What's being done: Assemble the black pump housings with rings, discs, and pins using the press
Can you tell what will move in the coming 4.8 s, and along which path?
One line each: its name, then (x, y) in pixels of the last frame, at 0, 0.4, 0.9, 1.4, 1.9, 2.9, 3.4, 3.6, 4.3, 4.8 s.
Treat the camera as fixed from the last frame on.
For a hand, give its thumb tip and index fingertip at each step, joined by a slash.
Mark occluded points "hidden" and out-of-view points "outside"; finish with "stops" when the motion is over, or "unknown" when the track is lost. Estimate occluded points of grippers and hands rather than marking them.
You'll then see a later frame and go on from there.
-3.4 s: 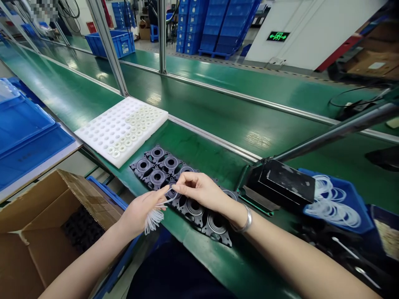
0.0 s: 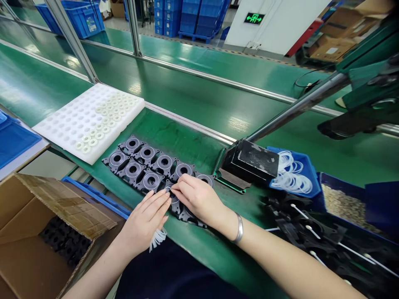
bunch of white rings: (157, 238) (152, 221) (154, 222) (157, 226) (159, 228) (144, 223) (156, 240) (154, 239) (163, 244) (173, 235)
thin white ring: (171, 194) (168, 197) (171, 201) (172, 205) (171, 204) (167, 196) (172, 194) stops
left hand: (162, 214)/(173, 202) (164, 198)/(163, 185) (165, 198)/(168, 197) (167, 200)/(170, 200) (167, 202)/(172, 202) (154, 195)/(159, 191) (166, 218)/(174, 204) (166, 216)/(173, 205) (171, 218)/(177, 205) (181, 217)/(187, 204)
right hand: (174, 191)/(173, 192) (173, 193)/(176, 200) (174, 196)/(177, 201) (178, 205)/(172, 196) (176, 199)/(169, 197) (173, 192)/(179, 198) (180, 188)/(182, 193) (179, 189)/(173, 185) (189, 207)/(182, 206) (184, 232)/(194, 231)

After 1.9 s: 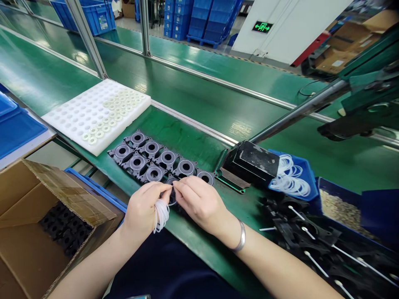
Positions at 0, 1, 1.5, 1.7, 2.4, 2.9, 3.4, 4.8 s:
bunch of white rings: (161, 214) (146, 209) (156, 227) (154, 227) (163, 232) (174, 222) (163, 221) (180, 246)
thin white ring: (172, 194) (169, 187) (174, 187) stops
thin white ring: hidden hidden hidden hidden hidden (185, 206) (199, 197) (198, 197)
left hand: (169, 192)/(174, 191) (158, 184)/(162, 181) (167, 209)/(176, 195) (167, 207)/(174, 196) (171, 209)/(178, 197) (182, 207)/(188, 196) (172, 208)/(183, 193) (184, 219)/(199, 209)
right hand: (178, 189)/(171, 187) (175, 182)/(181, 189) (181, 181)/(184, 186) (181, 182)/(175, 178) (190, 199)/(183, 198) (184, 218)/(193, 220) (203, 192)/(210, 203) (211, 216)/(205, 215)

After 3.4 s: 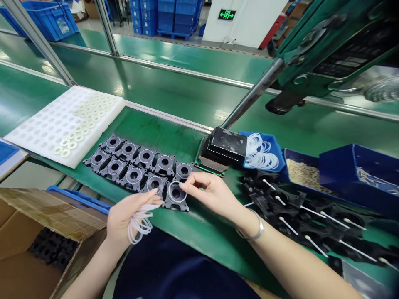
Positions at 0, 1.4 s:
bunch of white rings: (140, 223) (165, 243)
left hand: (150, 208)/(158, 191) (169, 216)/(181, 203)
right hand: (179, 187)/(189, 195) (190, 207)/(186, 208)

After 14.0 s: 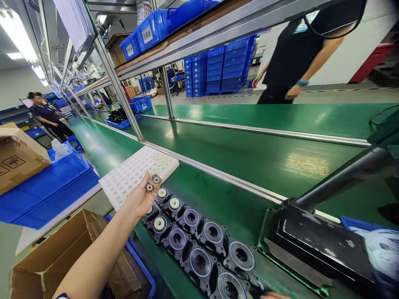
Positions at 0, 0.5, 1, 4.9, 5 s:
cream disc: (156, 179) (180, 202) (180, 205) (191, 212) (191, 212)
cream disc: (150, 187) (168, 211) (171, 210) hidden hidden
cream disc: hidden hidden hidden (185, 202) (193, 210)
cream disc: hidden hidden hidden (176, 211) (183, 219)
left hand: (150, 172)/(153, 174) (180, 207)/(173, 188) (186, 211)/(185, 200) (190, 209)/(178, 193) (195, 217)/(185, 200)

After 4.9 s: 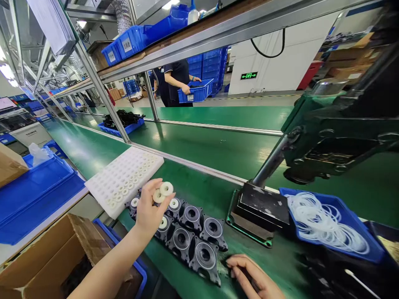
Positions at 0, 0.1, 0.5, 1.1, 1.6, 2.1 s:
cream disc: (166, 189) (173, 195) (174, 194) (194, 209) stops
cream disc: (158, 196) (164, 201) (166, 200) (183, 210) hidden hidden
left hand: (170, 194)/(160, 181) (174, 200)/(164, 184) (178, 200)/(177, 185) (194, 214)/(197, 203) (202, 252)/(208, 237) (206, 276)/(221, 247)

